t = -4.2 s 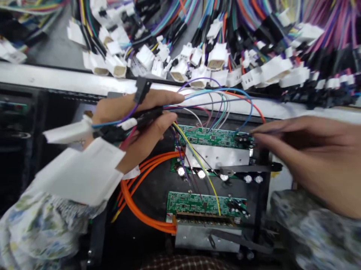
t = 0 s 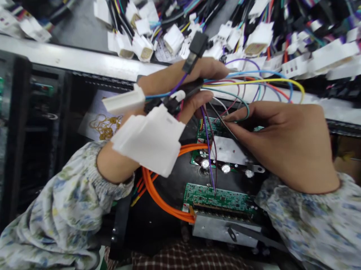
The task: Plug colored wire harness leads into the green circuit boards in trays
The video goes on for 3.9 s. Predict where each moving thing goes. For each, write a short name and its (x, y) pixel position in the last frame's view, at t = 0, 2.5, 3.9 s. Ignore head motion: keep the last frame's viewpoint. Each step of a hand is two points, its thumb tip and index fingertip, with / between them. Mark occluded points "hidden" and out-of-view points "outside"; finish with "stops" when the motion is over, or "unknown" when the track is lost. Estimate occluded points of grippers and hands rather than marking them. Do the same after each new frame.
wire harness with white connectors: (189, 90) (191, 82) (179, 89)
right hand: (224, 123)/(226, 122) (230, 138)/(227, 129) (243, 145)/(236, 133)

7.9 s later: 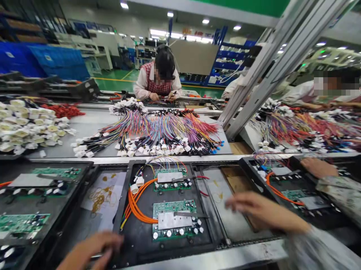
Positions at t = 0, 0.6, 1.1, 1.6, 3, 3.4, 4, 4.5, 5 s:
pink and purple harness with black connectors: hidden (198, 144) (189, 155) (171, 175) (140, 168) (143, 161) (142, 164) (144, 164) (142, 161)
left hand: (116, 227)/(118, 211) (135, 191)/(133, 176) (151, 192)/(160, 174) unknown
right hand: (226, 207)/(223, 206) (192, 141)/(192, 137) (162, 185)/(158, 183) (177, 178)/(170, 176) (180, 167)/(180, 167) (177, 163)/(177, 163) (166, 167)/(165, 168) (165, 167)/(165, 170) unknown

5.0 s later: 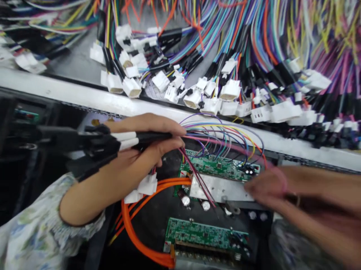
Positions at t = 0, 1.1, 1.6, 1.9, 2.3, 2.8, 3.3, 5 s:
pink and purple harness with black connectors: (149, 138) (143, 142) (150, 139) (133, 138) (140, 149) (138, 150) (165, 170) (185, 206)
left hand: (170, 136)/(179, 136) (174, 136)/(186, 132) (173, 136)/(186, 134) (171, 131)/(182, 127) (168, 128)/(185, 131) (170, 130)/(187, 132) (181, 153)/(185, 133) unknown

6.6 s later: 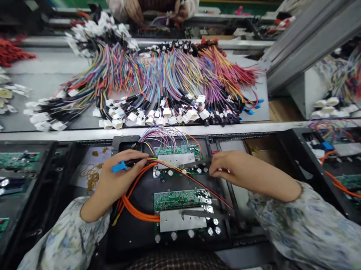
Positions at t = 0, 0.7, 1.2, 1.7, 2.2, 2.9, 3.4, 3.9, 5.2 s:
wire harness with blue connector: (146, 159) (139, 150) (142, 149) (141, 149) (141, 148) (137, 146) (139, 144) (138, 143) (131, 144)
left hand: (147, 159)/(151, 157) (137, 152)/(141, 140) (138, 152)/(143, 150) (139, 150)/(144, 150) (140, 150)/(145, 149) (138, 146)/(142, 139) (138, 146)/(142, 138) (137, 146)/(140, 138) (136, 146)/(133, 133)
right hand: (213, 173)/(211, 180) (163, 158)/(165, 161) (157, 147)/(158, 149) (160, 147)/(159, 149) (162, 150)/(163, 151) (205, 150)/(206, 149) (207, 158)/(208, 159) (200, 173)/(201, 180) (200, 179)/(201, 185)

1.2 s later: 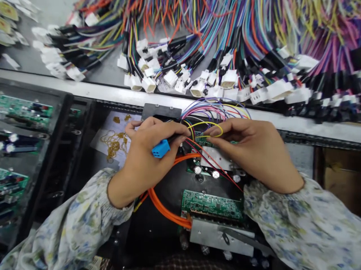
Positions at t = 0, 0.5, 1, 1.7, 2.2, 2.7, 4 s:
wire harness with blue connector: (183, 133) (182, 133) (186, 133) (183, 128) (188, 127) (194, 127) (175, 125)
left hand: (179, 137)/(188, 137) (182, 136)/(189, 137) (184, 135)/(191, 136) (186, 129)/(196, 120) (185, 130)/(197, 118) (184, 129)/(193, 117) (183, 129)/(185, 104)
right hand: (207, 136)/(208, 138) (209, 135)/(207, 138) (217, 143)/(217, 144) (282, 157)/(283, 155) (295, 176)/(285, 173) (284, 202)/(274, 207) (260, 198)/(255, 202)

